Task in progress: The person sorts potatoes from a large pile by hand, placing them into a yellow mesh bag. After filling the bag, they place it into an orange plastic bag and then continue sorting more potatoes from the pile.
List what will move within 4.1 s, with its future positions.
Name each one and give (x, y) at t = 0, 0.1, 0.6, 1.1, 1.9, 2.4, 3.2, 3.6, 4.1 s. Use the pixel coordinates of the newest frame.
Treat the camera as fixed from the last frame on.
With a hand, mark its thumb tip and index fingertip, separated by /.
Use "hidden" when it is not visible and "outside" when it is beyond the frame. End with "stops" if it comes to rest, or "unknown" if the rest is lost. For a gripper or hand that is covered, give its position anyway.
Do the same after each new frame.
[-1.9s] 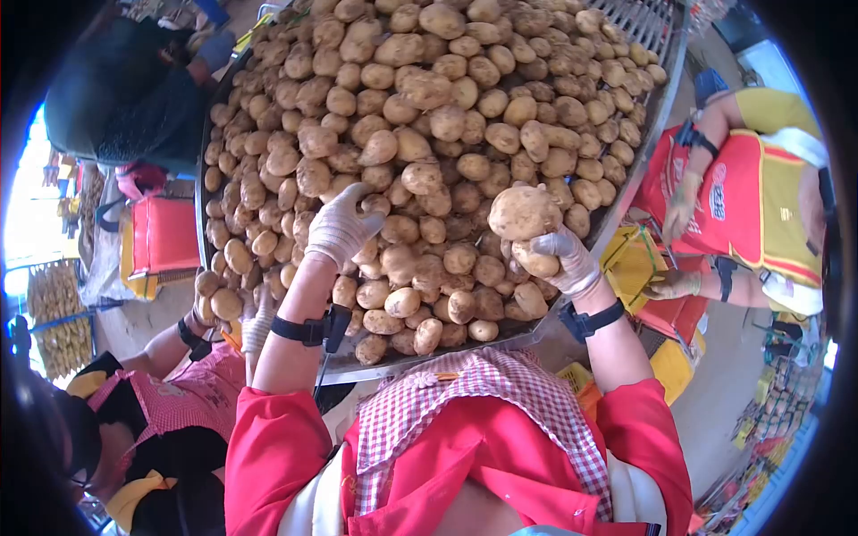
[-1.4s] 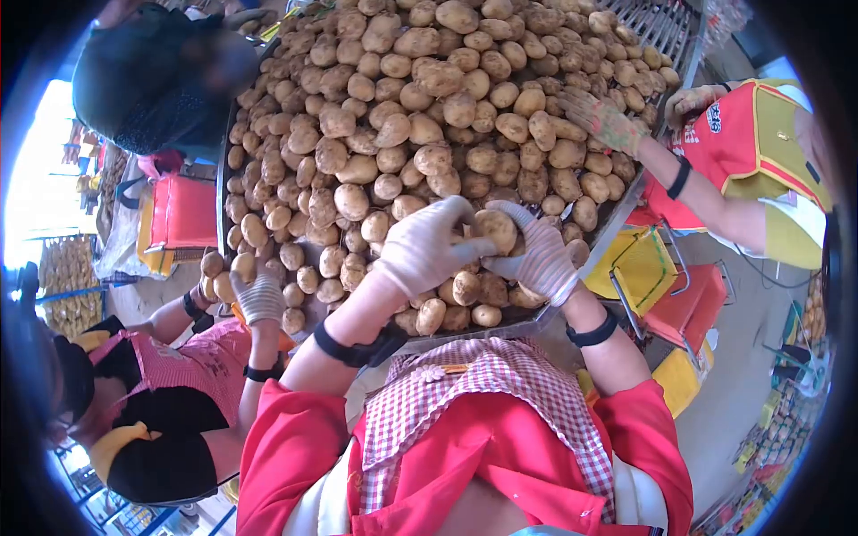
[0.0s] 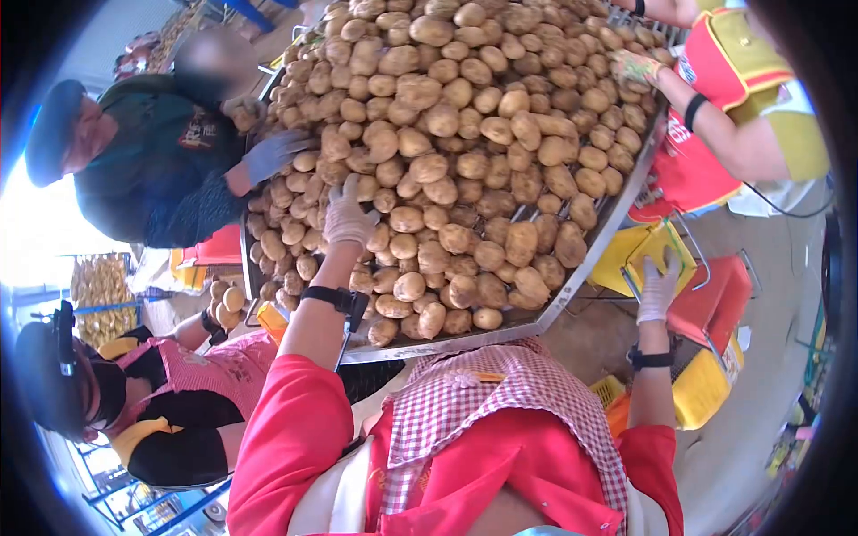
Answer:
handful of round potatoes: hidden hidden (329, 226) (360, 241) (388, 266) (377, 299) (420, 297) (532, 298) (663, 275)
brown potato: hidden hidden hidden (401, 199) (431, 248) hidden hidden hidden hidden
round and oblong potato pair: hidden hidden hidden hidden hidden (441, 163) (496, 287) (619, 312) (658, 393)
left hand: (375, 213)/(352, 175) (372, 207)/(348, 173) (304, 214)/(326, 198) (317, 226)/(366, 213) (340, 245)/(405, 240) (328, 282)/(382, 264) (364, 265)/(439, 254) (511, 259)/(562, 277) (660, 245)/(662, 249)
right hand: (646, 255)/(660, 247) (616, 238)/(630, 221) (408, 165)/(397, 130) (407, 182)/(404, 180) (426, 184)/(423, 162) (444, 138)/(430, 151) (507, 274)/(479, 271) (637, 307)/(610, 292) (665, 397)/(661, 382)

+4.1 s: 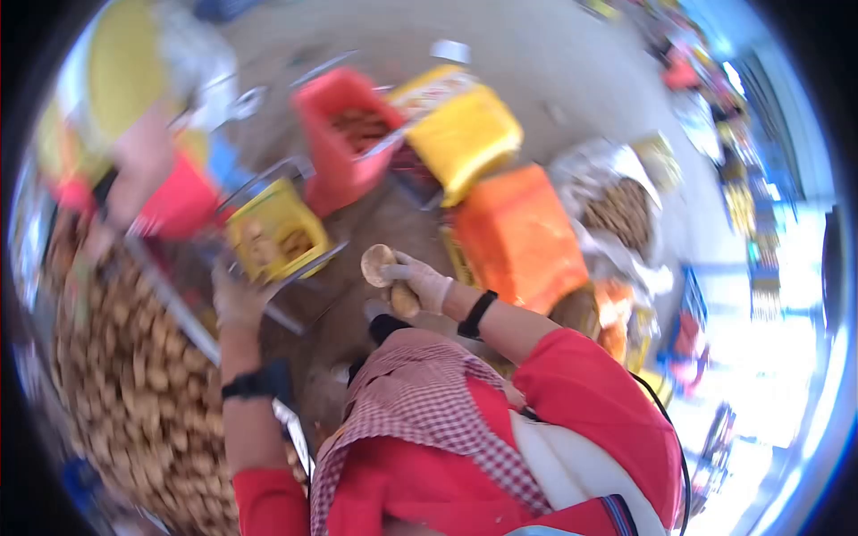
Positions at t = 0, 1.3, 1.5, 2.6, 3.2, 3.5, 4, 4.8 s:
handful of potatoes: hidden hidden hidden hidden (156, 450) (148, 449) (152, 463) (177, 497)
left hand: (224, 266)/(238, 249) (252, 477)/(236, 474) (237, 493)/(224, 492) (152, 454)/(134, 444) (170, 461)/(141, 445) (170, 455)/(148, 445) (172, 469)/(146, 458) (184, 523)/(162, 488)
right hand: (390, 271)/(380, 262) (165, 448)/(145, 443) (165, 460)/(146, 451) (140, 438)/(136, 437) (147, 440)/(134, 429) (140, 439)/(133, 432) (137, 447)/(129, 438) (125, 482)/(121, 485)

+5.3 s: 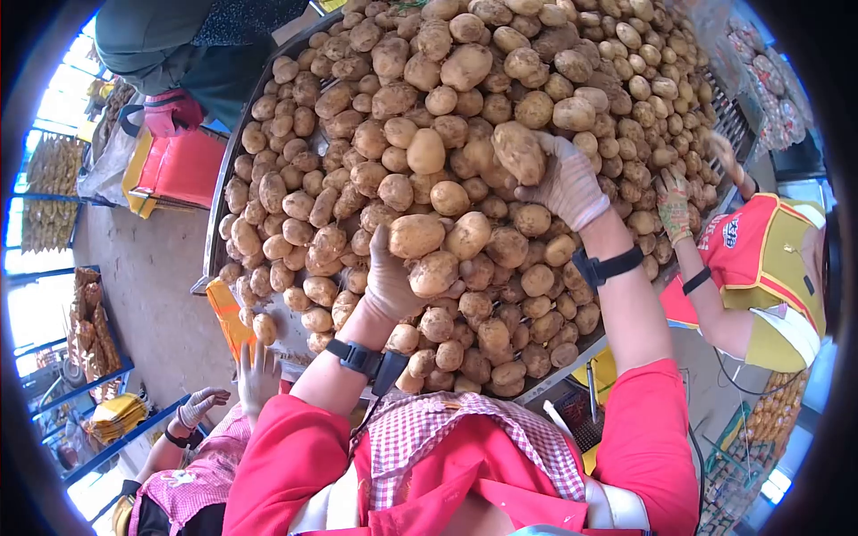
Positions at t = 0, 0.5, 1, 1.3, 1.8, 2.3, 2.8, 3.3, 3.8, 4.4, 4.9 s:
handful of potatoes: (436, 249) (403, 278) (415, 303) (523, 361) (639, 386) hidden hidden hidden hidden hidden hidden
pair of muddy potatoes: (519, 151) (396, 178) (516, 255) (595, 336) (647, 378) hidden hidden hidden hidden hidden hidden
muddy oblong potato: hidden hidden hidden hidden hidden hidden (424, 343) (424, 343) (407, 336) (350, 302) (406, 291)
small potato: hidden hidden hidden hidden hidden hidden hidden hidden (490, 349) (499, 352) (560, 395)
left hand: (368, 218)/(447, 220) (331, 260)/(410, 249) (353, 278)/(429, 273) (509, 332)/(540, 336) (632, 396)/(635, 374) (482, 351)/(487, 341) (426, 360)/(431, 344) (403, 373)/(383, 337) (412, 348)/(418, 316) (332, 304)/(350, 286) (416, 313)/(407, 276)
right hand: (540, 135)/(514, 134) (393, 201)/(415, 145) (571, 247)/(514, 229) (633, 344)/(600, 312) (651, 383)/(652, 374) (595, 347)/(611, 329) (509, 279)/(522, 249) (501, 357)/(510, 337) (494, 365)/(497, 337) (492, 366)/(503, 337) (551, 402)/(563, 380)

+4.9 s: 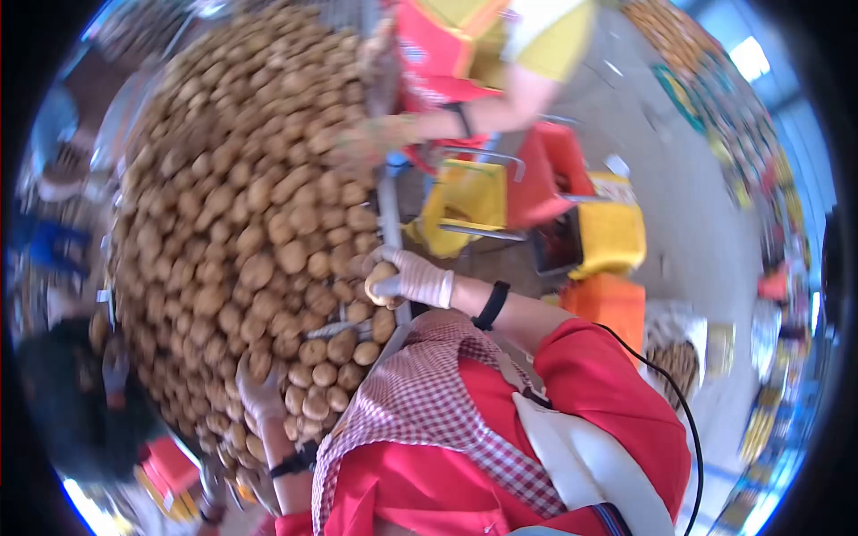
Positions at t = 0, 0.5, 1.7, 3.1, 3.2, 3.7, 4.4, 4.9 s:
large oval potato: hidden hidden hidden (200, 279) (202, 281) (237, 355) (265, 372) (386, 259)
pair of tan potatoes: hidden hidden hidden (137, 284) (147, 297) (209, 360) (225, 356) (365, 220)
round potato: hidden hidden hidden hidden hidden hidden (239, 316) (402, 221)
left hand: (276, 365)/(248, 355) (274, 360)/(244, 348) (216, 390)/(207, 376) (136, 281)/(133, 275) (138, 301)/(145, 288) (203, 377)/(207, 341) (212, 368)/(230, 332) (356, 217)/(383, 216)
right hand: (378, 297)/(372, 274) (659, 346)/(660, 346) (234, 359)/(220, 358) (192, 263)/(192, 275) (189, 247)/(193, 276) (199, 323)/(188, 312) (233, 302)/(230, 299) (400, 232)/(396, 211)

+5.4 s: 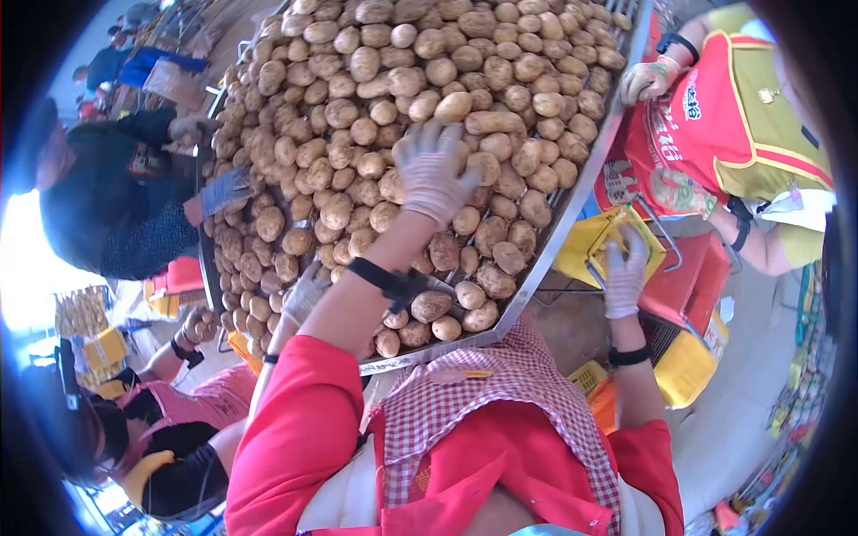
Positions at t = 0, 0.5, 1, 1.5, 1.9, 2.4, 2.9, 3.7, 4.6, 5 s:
long potato: hidden hidden (460, 169) (466, 195) (502, 280) hidden hidden hidden hidden hidden
smooth pale potato: (453, 107) (453, 107) (393, 154) (383, 162) (495, 237) hidden hidden hidden hidden hidden
large oblong potato: hidden hidden hidden hidden hidden hidden hidden hidden (439, 218) (477, 248)
yellowish oval potato: hidden hidden hidden hidden hidden hidden hidden hidden (506, 237) (514, 275)
left hand: (475, 169)/(461, 130) (363, 291)/(346, 269) (396, 191)/(389, 151) (347, 143)/(401, 150) (443, 215)/(444, 226) (510, 139)/(512, 111) (405, 234)/(405, 213) (470, 204)/(466, 179) (407, 210)/(450, 211) (457, 222)/(482, 229)
right hand: (613, 244)/(623, 228) (444, 127)/(443, 93) (478, 142)/(452, 151) (452, 165)/(448, 151) (482, 265)/(503, 211) (551, 200)/(564, 177) (492, 232)/(502, 204) (508, 188)/(511, 162) (520, 202)/(497, 197) (498, 247)/(485, 224)

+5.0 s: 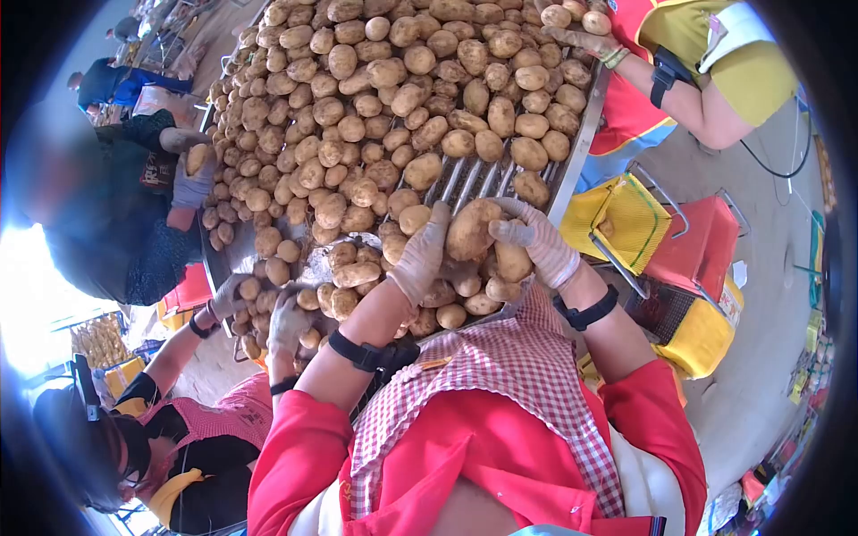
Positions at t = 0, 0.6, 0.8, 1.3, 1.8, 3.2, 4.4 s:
large oblong potato: (472, 230) (441, 231) (460, 233) hidden hidden hidden hidden
yellowish oval potato: (512, 255) (618, 225) hidden hidden hidden hidden hidden
left hand: (447, 206)/(476, 210) (405, 196)/(444, 205) (413, 194)/(466, 202) (376, 257)/(373, 250) (344, 268)/(318, 252) (509, 237)/(517, 200) (365, 191)/(355, 182)
right hand: (492, 227)/(478, 206) (616, 211)/(619, 199) (571, 220)/(592, 177) (481, 168)/(476, 164) (421, 186)/(420, 170) (668, 400)/(679, 395) (578, 127)/(583, 108)

